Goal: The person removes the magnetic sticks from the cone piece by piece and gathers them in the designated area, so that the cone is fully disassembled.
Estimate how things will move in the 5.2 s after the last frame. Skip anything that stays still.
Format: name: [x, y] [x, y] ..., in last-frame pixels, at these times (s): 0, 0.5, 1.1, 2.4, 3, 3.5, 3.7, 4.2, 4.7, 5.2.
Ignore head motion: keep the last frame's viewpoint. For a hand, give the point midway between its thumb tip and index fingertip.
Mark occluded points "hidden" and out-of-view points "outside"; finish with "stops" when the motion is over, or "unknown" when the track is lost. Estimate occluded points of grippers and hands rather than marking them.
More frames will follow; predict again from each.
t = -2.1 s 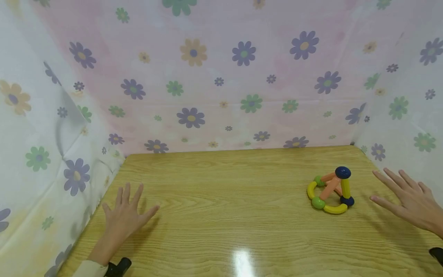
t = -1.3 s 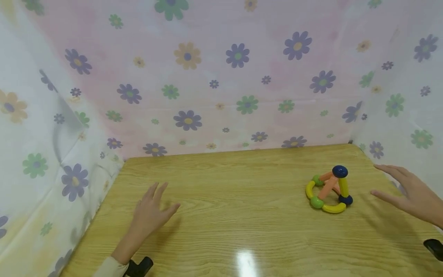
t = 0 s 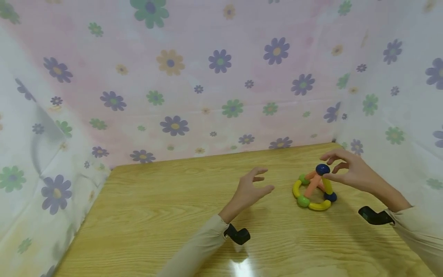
dark blue magnetic ball: [323, 169] [321, 169] [322, 169] [322, 169] [322, 168] [321, 167] [322, 167] [324, 166] [324, 165] [327, 161]
left hand: [277, 178] [316, 175] [328, 172] stops
right hand: [327, 168] [323, 170] [324, 171] [324, 170] [324, 168] [325, 167] [326, 166] [329, 165] [330, 164] [333, 161]

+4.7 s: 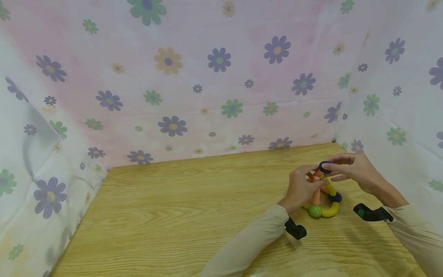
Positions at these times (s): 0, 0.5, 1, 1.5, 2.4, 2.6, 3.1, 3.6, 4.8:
dark blue magnetic ball: [325, 166] [328, 162] [333, 159] [330, 161] [324, 166] stops
left hand: [332, 175] [332, 175] [332, 175] [330, 175] [324, 177] stops
right hand: [331, 166] [334, 162] [336, 159] [331, 161] [325, 167] [326, 167] [326, 167] [327, 166] [325, 178]

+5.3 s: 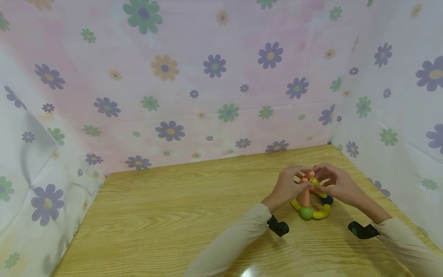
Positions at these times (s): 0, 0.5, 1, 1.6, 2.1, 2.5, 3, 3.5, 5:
straight yellow magnetic stick: [319, 189] [325, 188] [333, 187] [343, 189] [346, 196] [345, 202] [344, 205] [343, 207] [336, 218]
straight orange magnetic stick: [306, 193] [304, 195] [303, 203] [294, 212] [284, 215] [282, 216] [281, 217] [280, 217] [259, 206]
ring of curved magnetic sticks and balls: [311, 202] [311, 202] [311, 202] [311, 202] [308, 203] [306, 202] [305, 203] [305, 203] [295, 202]
left hand: [319, 178] [315, 184] [311, 199] [304, 216] [290, 219] [287, 220] [286, 222] [285, 219] [303, 216]
right hand: [318, 180] [326, 182] [338, 182] [350, 185] [349, 194] [346, 202] [342, 206] [321, 188] [306, 173]

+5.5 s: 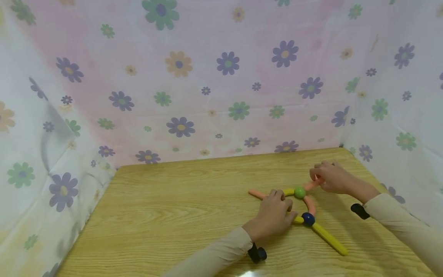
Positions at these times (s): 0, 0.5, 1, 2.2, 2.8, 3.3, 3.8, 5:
straight yellow magnetic stick: [330, 239] [323, 246] [316, 251] [292, 247] stops
straight orange magnetic stick: [314, 184] [318, 193] [320, 198] [315, 201] [321, 198] [336, 193] [347, 187] [348, 184]
straight orange magnetic stick: [260, 195] [260, 193] [261, 192] [260, 184] stops
ring of curved magnetic sticks and balls: [295, 206] [293, 209] [291, 212] [283, 209] stops
left hand: [298, 215] [312, 211] [315, 212] [308, 212] stops
right hand: [324, 183] [326, 193] [329, 199] [315, 202] [321, 199] [335, 194] [343, 187] [352, 182]

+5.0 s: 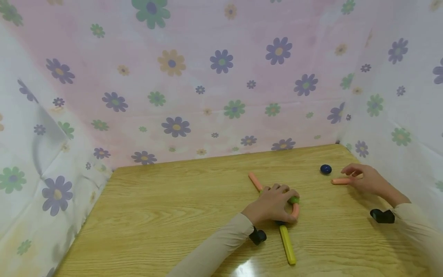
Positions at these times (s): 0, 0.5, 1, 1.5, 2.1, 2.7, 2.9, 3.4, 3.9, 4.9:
straight yellow magnetic stick: [287, 245] [295, 246] [300, 244] [307, 237] [309, 226] [310, 214] [310, 212] [309, 207] [308, 205] [309, 209]
straight orange magnetic stick: [256, 182] [254, 185] [248, 187] [242, 192] [236, 202] [231, 207] hidden hidden hidden hidden
ring of curved magnetic sticks and balls: [280, 206] [280, 207] [278, 206] [275, 204] [272, 204] [271, 205] stops
left hand: [304, 210] [305, 209] [298, 209] [296, 206] [292, 202] [295, 208] [293, 211] [292, 215] stops
right hand: [349, 178] [343, 180] [327, 195] [312, 213] [306, 223] [309, 216] [308, 214] stops

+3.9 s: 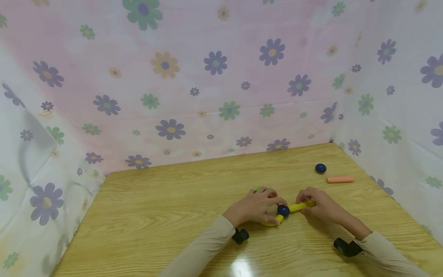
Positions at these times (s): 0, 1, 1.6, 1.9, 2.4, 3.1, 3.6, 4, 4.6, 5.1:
straight yellow magnetic stick: [305, 205] [305, 208] [305, 208] [313, 203] [331, 198] [350, 194] [352, 192] [349, 189] stops
right hand: [304, 209] [303, 211] [304, 211] [313, 206] [332, 202] [348, 197] [353, 195] [351, 192] [353, 190] [341, 187]

